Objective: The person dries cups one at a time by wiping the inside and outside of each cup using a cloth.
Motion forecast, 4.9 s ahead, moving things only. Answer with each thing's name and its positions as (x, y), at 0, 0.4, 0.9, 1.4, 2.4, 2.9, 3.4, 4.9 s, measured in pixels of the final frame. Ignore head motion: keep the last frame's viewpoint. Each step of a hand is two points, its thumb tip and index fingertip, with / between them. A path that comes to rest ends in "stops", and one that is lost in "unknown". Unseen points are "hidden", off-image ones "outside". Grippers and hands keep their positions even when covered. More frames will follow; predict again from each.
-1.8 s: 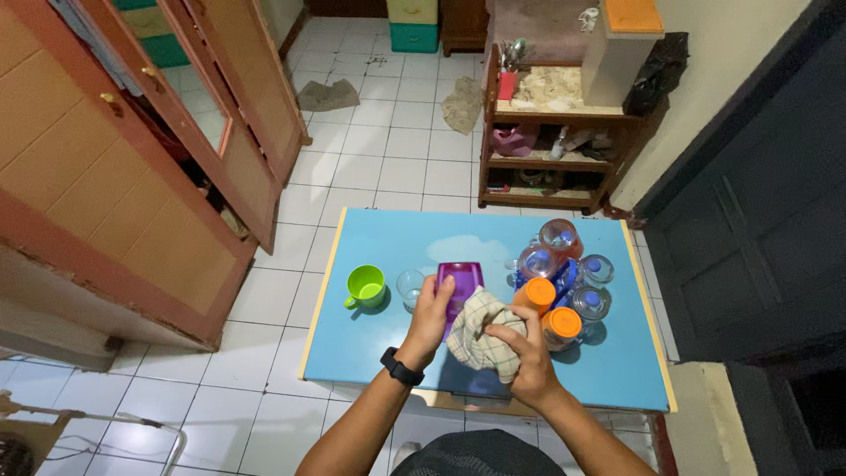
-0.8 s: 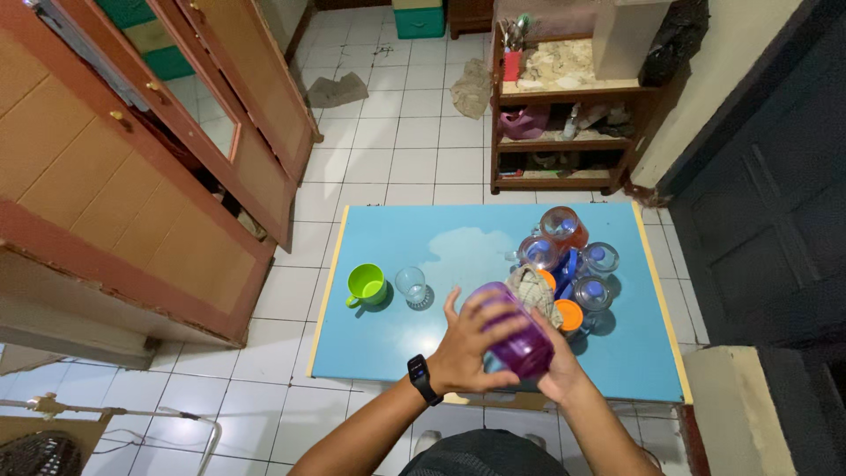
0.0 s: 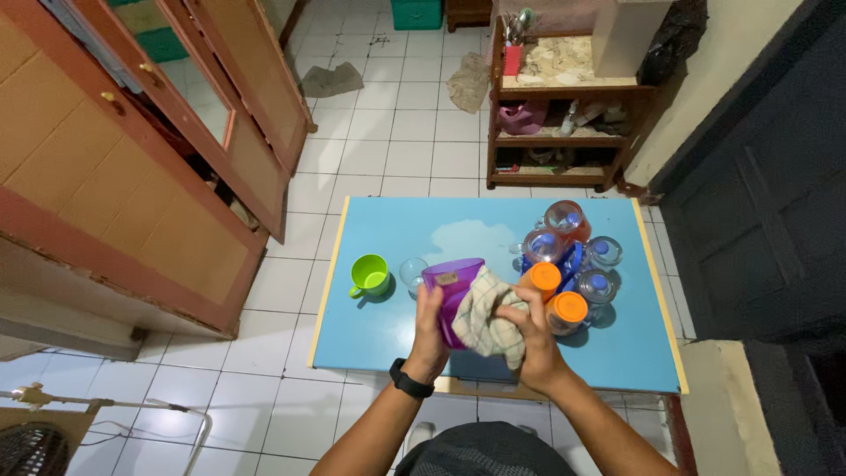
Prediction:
purple translucent plastic cup: (453, 301) (447, 301) (458, 311) (477, 306) (464, 310) (459, 304) (491, 309) (468, 328)
checked off-white cloth: (490, 317) (486, 337) (501, 318) (514, 298) (500, 307) (502, 307) (528, 293) (496, 311)
left hand: (433, 286)/(443, 274) (431, 289)/(443, 272) (441, 299)/(459, 279) (453, 291)/(469, 276) (444, 294)/(457, 279) (437, 301)/(449, 276) (494, 341)/(464, 269) (482, 352)/(467, 298)
right hand: (496, 343)/(498, 314) (492, 360)/(489, 330) (497, 348)/(500, 315) (516, 335)/(519, 299) (501, 337)/(510, 302) (491, 334)/(509, 299) (532, 316)/(507, 314) (498, 348)/(495, 304)

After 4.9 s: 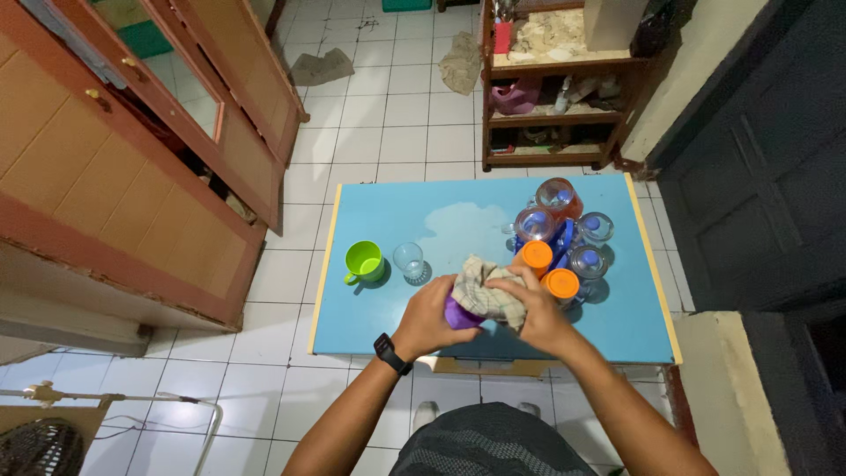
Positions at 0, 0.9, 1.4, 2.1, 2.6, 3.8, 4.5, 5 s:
purple translucent plastic cup: (461, 308) (431, 287) (439, 282) (458, 285) (463, 297) (453, 281) (453, 289) (453, 291)
checked off-white cloth: (489, 291) (464, 319) (466, 302) (492, 277) (491, 278) (486, 290) stops
left hand: (476, 331)/(459, 279) (422, 265)/(432, 262) (422, 257)/(438, 263) (439, 265)/(462, 261) (437, 274)/(471, 275) (436, 269)/(452, 259) (432, 270)/(456, 271) (441, 278)/(451, 269)
right hand: (492, 327)/(487, 284) (478, 343)/(465, 312) (474, 329)/(469, 295) (484, 301)/(500, 267) (493, 309)/(498, 270) (492, 318)/(494, 280) (486, 325)/(483, 287) (484, 325)/(484, 286)

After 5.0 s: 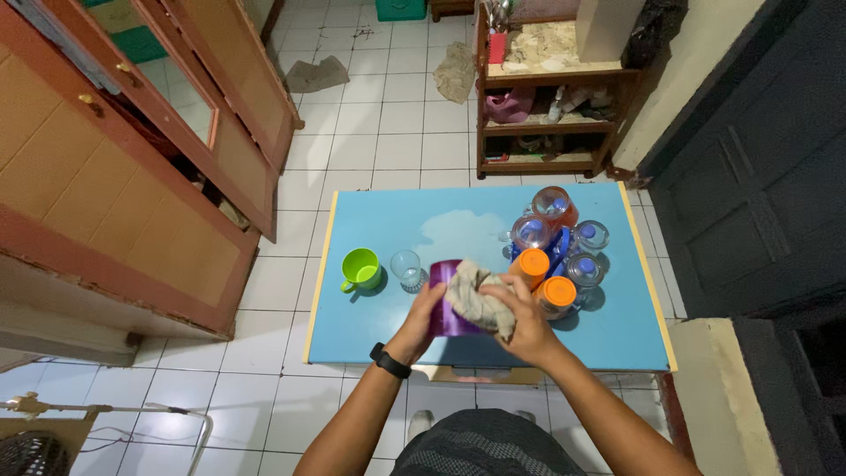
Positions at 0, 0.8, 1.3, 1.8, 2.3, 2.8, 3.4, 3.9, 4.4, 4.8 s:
purple translucent plastic cup: (451, 297) (443, 282) (435, 280) (441, 275) (474, 301) (430, 294) (448, 299) (456, 298) (483, 263) (561, 236)
checked off-white cloth: (480, 299) (477, 311) (471, 313) (486, 301) (513, 272) (468, 324) (481, 298) (491, 286) (539, 279) (616, 284)
left hand: (439, 284)/(449, 275) (431, 270)/(446, 262) (422, 266)/(440, 266) (437, 271)/(424, 248) (466, 322)/(456, 271) (413, 276)/(415, 266) (417, 273)/(436, 266) (437, 281)/(442, 266) (492, 290)/(456, 223) (558, 279)/(555, 191)
right hand: (482, 331)/(482, 293) (477, 341)/(481, 304) (476, 341)/(475, 304) (476, 326)/(485, 288) (501, 299)/(500, 276) (470, 347)/(476, 310) (483, 330)/(483, 290) (486, 319)/(497, 282) (526, 280)/(510, 274) (597, 264)/(555, 257)

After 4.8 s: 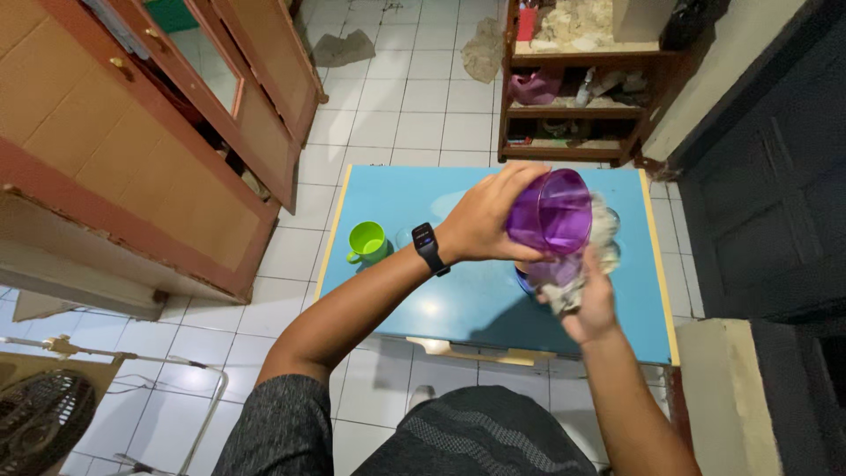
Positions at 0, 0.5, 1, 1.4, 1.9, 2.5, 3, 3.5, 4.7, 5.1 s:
purple translucent plastic cup: (550, 216) (637, 227) (669, 229) (584, 227) (597, 265) (640, 263) (595, 264) (574, 270) (558, 282) (558, 282)
checked off-white cloth: (584, 258) (690, 259) (776, 262) (726, 264) (664, 298) (732, 299) (732, 299) (732, 299) (628, 309) (671, 293)
left hand: (545, 259)/(546, 169) (604, 274)/(634, 177) (645, 274)/(652, 186) (568, 199)/(571, 200) (573, 250)/(570, 244) (557, 250)/(559, 276) (536, 257)/(529, 251) (535, 261)/(537, 271) (532, 275)/(523, 271) (522, 275)/(518, 276)
right hand: (591, 249)/(550, 241) (662, 242)/(609, 234) (702, 259)/(661, 244) (653, 279)/(671, 256) (616, 331)/(622, 280) (614, 290)/(657, 239) (574, 279)/(603, 232) (551, 288)/(572, 243) (576, 337)/(596, 296) (637, 301)/(663, 294)

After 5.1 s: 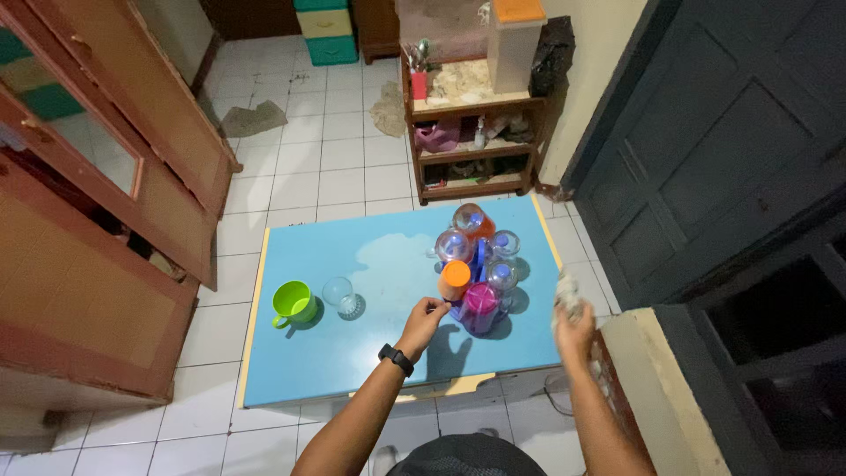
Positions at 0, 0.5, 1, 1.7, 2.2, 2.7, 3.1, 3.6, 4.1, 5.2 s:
checked off-white cloth: (568, 296) (417, 267) (310, 295) (326, 290) (234, 310) (273, 297) (223, 314) (164, 322) (228, 297) (310, 323)
lime green plastic mug: (293, 303) (293, 303) (293, 303) (287, 309) (312, 278) (339, 283) (318, 285) (304, 313) (323, 300) (330, 333)
left hand: (450, 306)/(447, 307) (364, 315)/(361, 312) (315, 323)/(276, 310) (280, 307)/(288, 316) (284, 284)/(301, 295) (311, 287)/(326, 302) (290, 290)/(307, 304) (280, 298)/(292, 315) (297, 292)/(305, 310) (296, 344)/(301, 335)
right hand: (553, 309)/(573, 298) (446, 281)/(455, 256) (368, 303)/(370, 288) (379, 301)/(381, 282) (360, 331)/(333, 309) (383, 322)/(369, 291) (367, 325)/(352, 303) (345, 331)/(333, 301) (371, 317)/(362, 288) (375, 344)/(400, 312)

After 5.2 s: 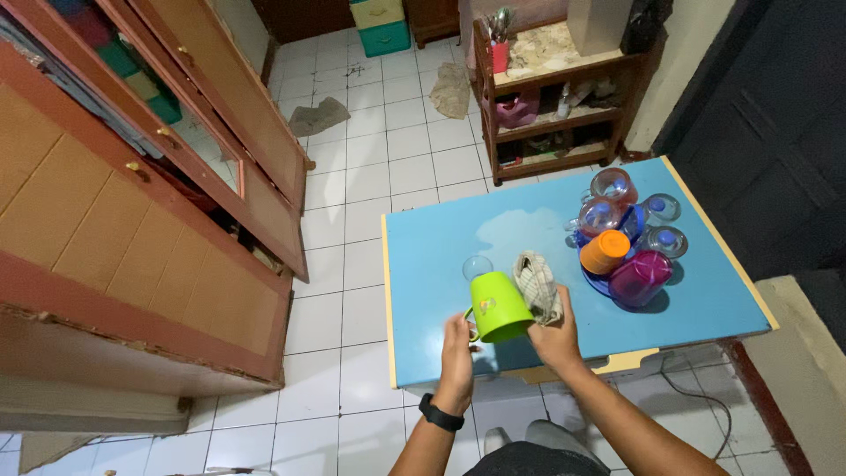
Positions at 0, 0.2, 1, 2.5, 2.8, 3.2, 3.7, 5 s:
checked off-white cloth: (537, 287) (535, 297) (502, 305) (529, 293) (540, 268) (551, 266) (537, 299) (558, 278)
lime green plastic mug: (498, 305) (496, 313) (474, 308) (490, 262) (503, 272) (515, 278) (501, 273) (509, 291)
left hand: (456, 319)/(456, 311) (458, 320)/(474, 332) (448, 306)/(457, 330) (467, 273)/(485, 284) (483, 273)/(496, 290) (489, 275)/(508, 281) (481, 283)/(498, 289) (469, 281)/(481, 311)
right hand: (525, 317)/(545, 284) (535, 326)/(544, 293) (518, 330)/(506, 298) (547, 313)/(533, 285) (550, 290)/(548, 259) (564, 284)/(558, 257) (554, 311)/(547, 288) (554, 309)/(551, 275)

